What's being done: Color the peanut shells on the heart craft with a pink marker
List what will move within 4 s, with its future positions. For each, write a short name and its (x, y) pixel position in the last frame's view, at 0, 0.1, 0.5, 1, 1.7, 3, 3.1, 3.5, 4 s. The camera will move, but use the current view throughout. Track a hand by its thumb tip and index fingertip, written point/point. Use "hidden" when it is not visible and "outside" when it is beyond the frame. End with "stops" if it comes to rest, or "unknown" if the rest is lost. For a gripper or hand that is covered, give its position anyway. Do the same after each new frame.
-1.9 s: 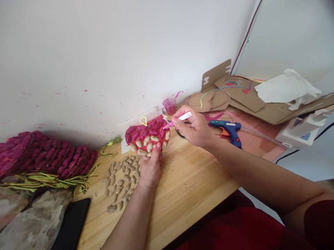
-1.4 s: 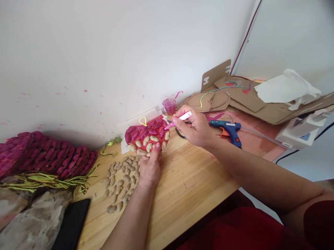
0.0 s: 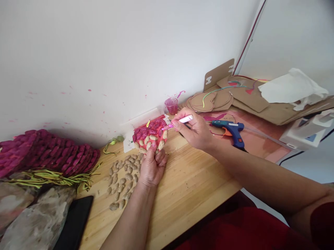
right hand: (172, 122)/(176, 123) (171, 124)/(174, 126) (171, 124)/(175, 126) (173, 122)/(177, 124) (171, 127)/(174, 129) (169, 130)/(174, 131) (169, 130)/(174, 131) (170, 127)/(175, 128) (169, 127)/(174, 128)

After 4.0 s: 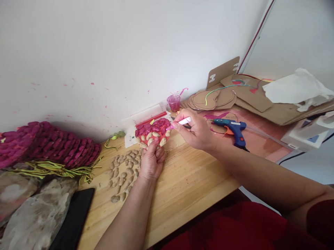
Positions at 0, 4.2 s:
pink marker with white barrel: (179, 123) (184, 84)
left hand: (161, 136)/(153, 147) (162, 135)/(162, 137)
right hand: (172, 123)/(176, 124) (178, 81)/(181, 84)

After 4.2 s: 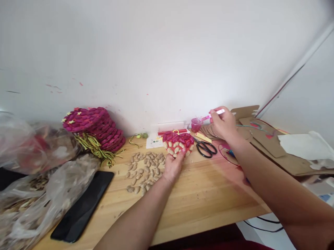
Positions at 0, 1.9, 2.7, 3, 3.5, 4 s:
pink marker with white barrel: (213, 115) (210, 136) (205, 144) (205, 143) (203, 146) (204, 141)
right hand: (209, 111)/(210, 114) (207, 130)/(209, 133) (200, 142)/(202, 145) stops

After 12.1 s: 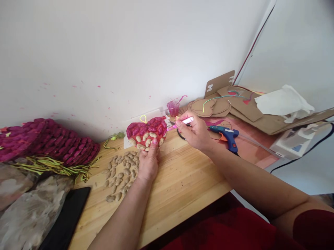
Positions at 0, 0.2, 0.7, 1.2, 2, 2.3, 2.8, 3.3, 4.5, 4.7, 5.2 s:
pink marker with white barrel: (181, 123) (182, 122) (181, 122) (182, 122) (180, 124) (177, 129) stops
right hand: (175, 122)/(180, 124) (177, 120)/(180, 123) (178, 120)/(179, 122) (178, 119)/(180, 121) (176, 124)/(177, 126) (172, 129)/(174, 131) stops

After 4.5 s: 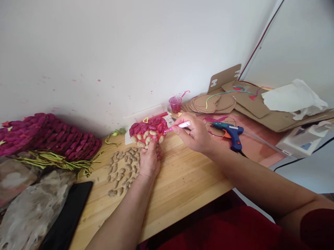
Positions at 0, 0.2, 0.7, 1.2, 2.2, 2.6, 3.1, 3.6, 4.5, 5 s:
pink marker with white barrel: (177, 127) (179, 126) (179, 125) (180, 125) (176, 128) (179, 126) (179, 125) (180, 124) (180, 124) (181, 122)
right hand: (173, 126)/(176, 128) (173, 125)/(176, 127) (174, 125)/(177, 128) (174, 124)/(177, 127) (172, 128)/(175, 130) (174, 125)/(177, 127) (174, 125)/(177, 126) (176, 123)/(179, 125) stops

